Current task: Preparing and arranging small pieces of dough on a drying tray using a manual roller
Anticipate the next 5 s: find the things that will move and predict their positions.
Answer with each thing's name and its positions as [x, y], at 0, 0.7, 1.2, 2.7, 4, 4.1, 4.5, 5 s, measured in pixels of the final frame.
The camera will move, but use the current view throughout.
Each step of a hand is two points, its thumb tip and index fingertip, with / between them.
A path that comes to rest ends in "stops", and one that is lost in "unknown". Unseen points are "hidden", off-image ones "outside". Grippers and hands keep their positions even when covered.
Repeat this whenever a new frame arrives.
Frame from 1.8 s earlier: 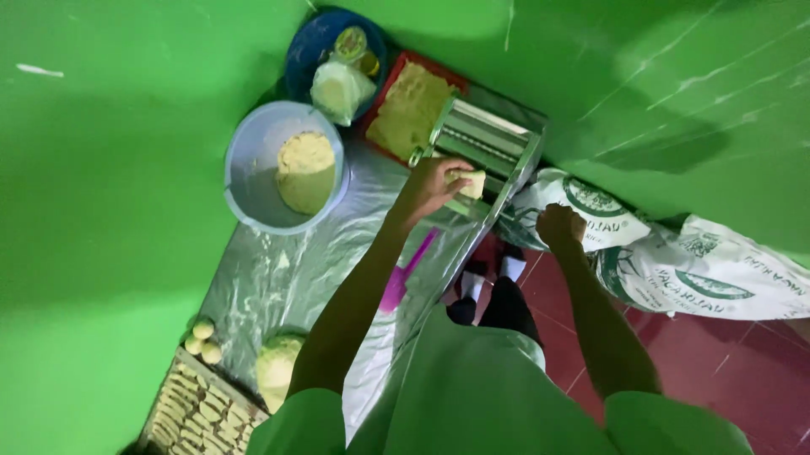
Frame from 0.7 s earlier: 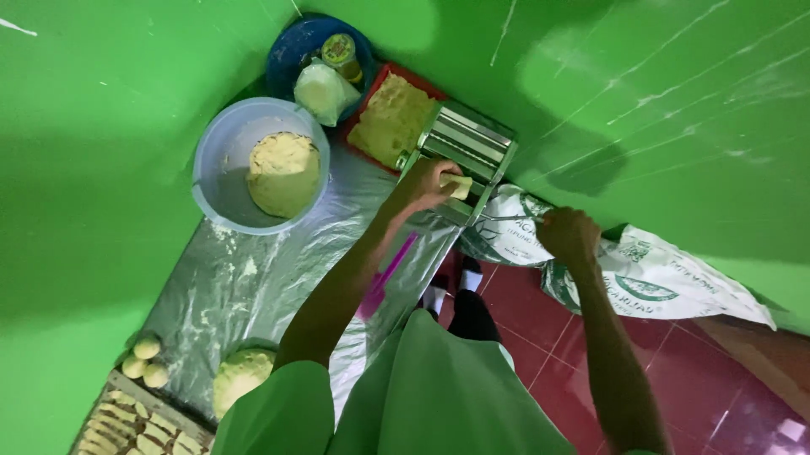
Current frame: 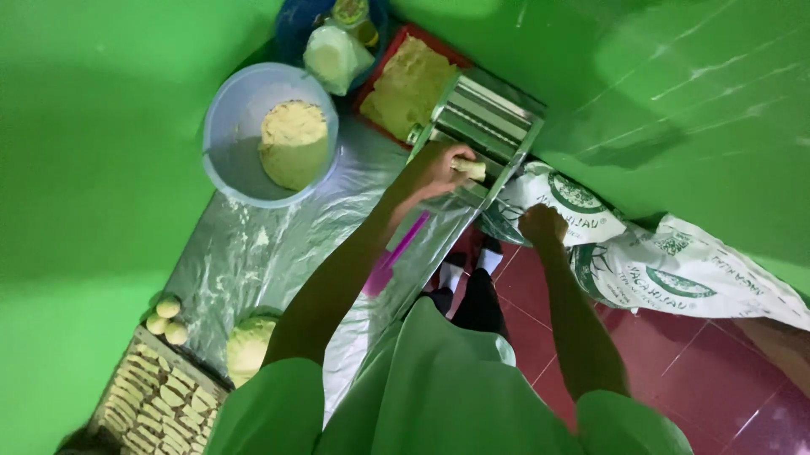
small flattened piece of yellow dough: [468, 168] [467, 171] [456, 168] [448, 172] [451, 177] [453, 177] [453, 168] [442, 205]
pasta roller crank with orange handle: [532, 220] [526, 259] [560, 204] [512, 274] [520, 231] [514, 241] [505, 256] [560, 206]
left hand: [467, 175]/[472, 160] [461, 178]/[466, 165] [411, 189]/[418, 182] [444, 197]/[429, 205] [442, 207]/[443, 209] [431, 191]/[432, 196] [430, 171]/[440, 172] [438, 186]/[440, 183]
right hand: [526, 216]/[533, 221] [524, 261]/[529, 262] [558, 204]/[561, 206] [501, 278]/[514, 288] [512, 229]/[522, 237] [504, 239]/[520, 246] [502, 260]/[511, 266] [558, 212]/[564, 209]

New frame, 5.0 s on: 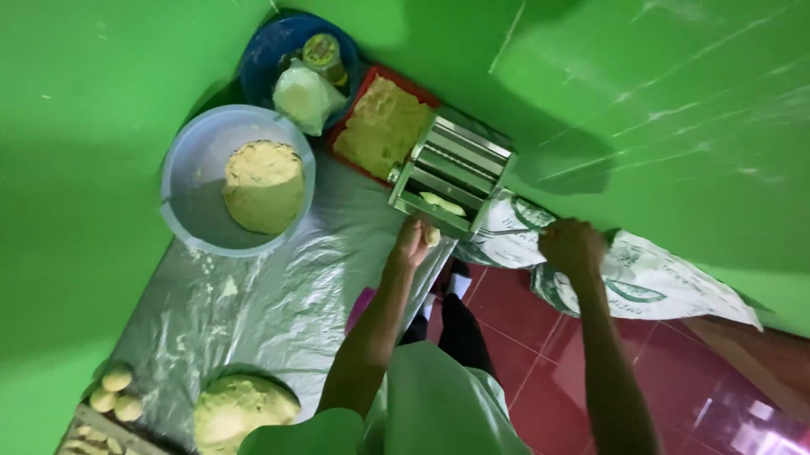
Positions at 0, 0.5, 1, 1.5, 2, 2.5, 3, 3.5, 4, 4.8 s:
small flattened piece of yellow dough: [432, 235] [440, 241] [436, 233] [435, 235] [434, 243] [440, 243] [432, 242] [427, 241] [426, 282] [423, 291]
pasta roller crank with orange handle: [547, 233] [527, 225] [501, 280] [544, 263] [530, 221] [503, 276] [533, 266] [508, 247] [516, 265] [516, 265]
left hand: [425, 216]/[428, 213] [438, 228]/[440, 219] [427, 211]/[435, 211] [429, 213]/[431, 217] [431, 219]/[434, 222] [426, 215]/[433, 217] [417, 212]/[426, 216] [412, 221]/[424, 227] [419, 277]/[429, 267] [422, 300]/[422, 279]
right hand: [546, 239]/[550, 235] [530, 225]/[537, 232] [494, 284]/[508, 287] [536, 270]/[539, 269] [531, 219]/[539, 225] [500, 278]/[508, 276] [526, 265]/[538, 270] [500, 246]/[511, 242] [474, 278]/[470, 262] [427, 299]/[427, 289]

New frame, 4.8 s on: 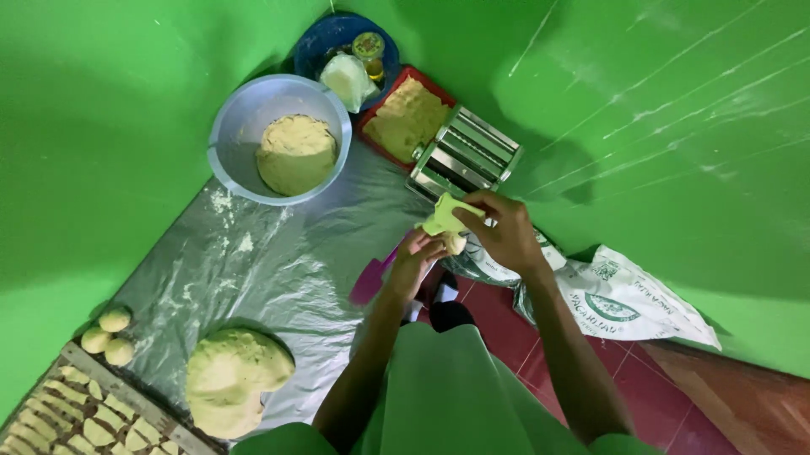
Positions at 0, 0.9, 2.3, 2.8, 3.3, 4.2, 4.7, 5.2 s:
small flattened piece of yellow dough: [451, 217] [436, 223] [453, 241] [467, 234] [455, 227] [469, 223] [467, 230] [457, 232]
left hand: [440, 243]/[441, 227] [418, 229]/[427, 223] [440, 225]/[436, 237] [456, 239]/[454, 233] [451, 238]/[453, 233] [465, 240]/[462, 239] [472, 242]/[469, 249] [462, 241]/[454, 232]
right hand: [458, 214]/[460, 204] [441, 230]/[437, 220] [460, 232]/[463, 230] [478, 222]/[473, 232] [457, 255]/[459, 236] [474, 202]/[486, 212] [459, 214]/[472, 215] [475, 199]/[471, 216]

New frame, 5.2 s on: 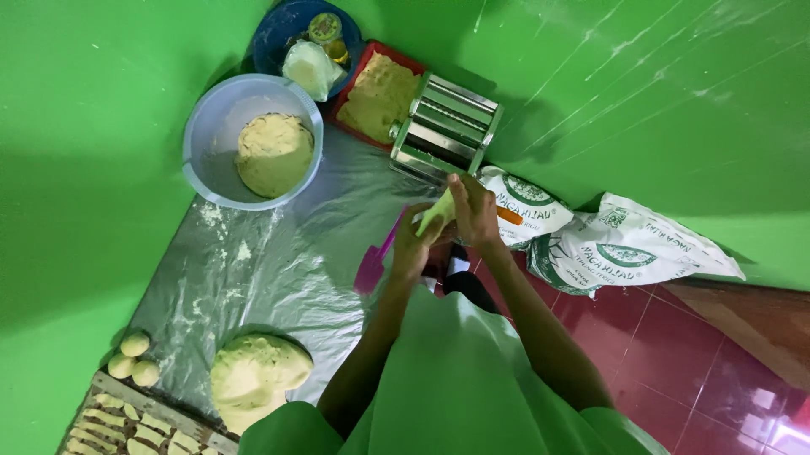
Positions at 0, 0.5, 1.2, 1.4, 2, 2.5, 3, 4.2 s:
small flattened piece of yellow dough: [439, 211] [444, 211] [439, 210] [439, 212] [439, 211] [436, 214] [434, 219] [444, 141]
left hand: [445, 219]/[438, 211] [424, 214]/[435, 211] [438, 215]/[431, 214] [431, 214]/[427, 215] [408, 202]/[423, 213] [409, 202]/[424, 205] [450, 227]/[430, 205] [453, 151]/[449, 140]
right hand: [452, 174]/[452, 192] [469, 174]/[457, 208] [437, 200]/[451, 210] [437, 199]/[453, 214] [443, 202]/[455, 216] [458, 192]/[457, 216] [458, 195]/[456, 211] [468, 199]/[475, 178]

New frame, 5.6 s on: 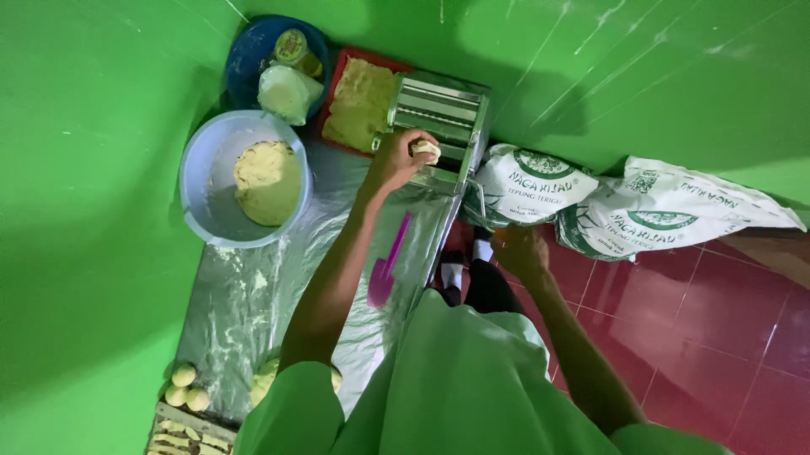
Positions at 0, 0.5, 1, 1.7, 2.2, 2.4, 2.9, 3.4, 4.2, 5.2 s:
small flattened piece of yellow dough: [427, 150] [430, 151] [425, 143] [418, 149] [421, 148] [424, 147] [426, 146] [427, 159] [433, 156] [439, 165]
pasta roller crank with orange handle: [501, 236] [538, 179] [512, 175] [501, 230] [522, 153] [513, 152] [494, 220] [516, 214] [499, 194] [531, 165]
left hand: [433, 160]/[435, 147] [436, 160]/[440, 150] [435, 148]/[437, 140] [425, 153]/[428, 146] [432, 149]/[431, 140] [435, 147]/[434, 142] [431, 142]/[432, 138] [432, 155]/[431, 149] [434, 162]/[437, 149] [436, 162]/[440, 149]
right hand: [490, 243]/[509, 235] [536, 181]/[545, 181] [509, 174]/[515, 184] [496, 232]/[507, 240] [523, 154]/[522, 154] [510, 155]/[515, 160] [487, 222]/[504, 223] [512, 213]/[519, 218] [497, 193]/[505, 200] [534, 174]/[534, 179]

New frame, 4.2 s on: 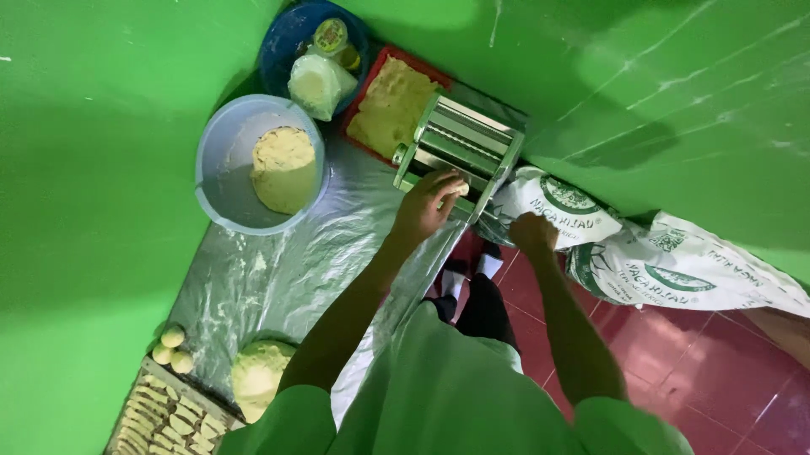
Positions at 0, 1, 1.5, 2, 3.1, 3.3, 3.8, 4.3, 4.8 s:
small flattened piece of yellow dough: [457, 188] [461, 199] [454, 195] [454, 195] [458, 197] [457, 193] [449, 196] [436, 218] [435, 217]
pasta roller crank with orange handle: [519, 226] [556, 210] [536, 213] [502, 280] [533, 218] [517, 245] [512, 279] [564, 208] [524, 227]
left hand: [457, 193]/[462, 182] [459, 195]/[465, 183] [439, 221]/[439, 207] [434, 204]/[431, 202] [441, 214]/[440, 207] [440, 218]/[442, 213] [441, 217]/[430, 218] [447, 224]/[429, 228] [445, 218]/[437, 220]
right hand: [517, 225]/[524, 233] [558, 219]/[558, 223] [531, 217]/[537, 221] [512, 286]/[514, 282] [526, 218]/[541, 226] [512, 246]/[518, 252] [506, 284]/[516, 284] [564, 212]/[570, 215] [520, 227]/[531, 235]

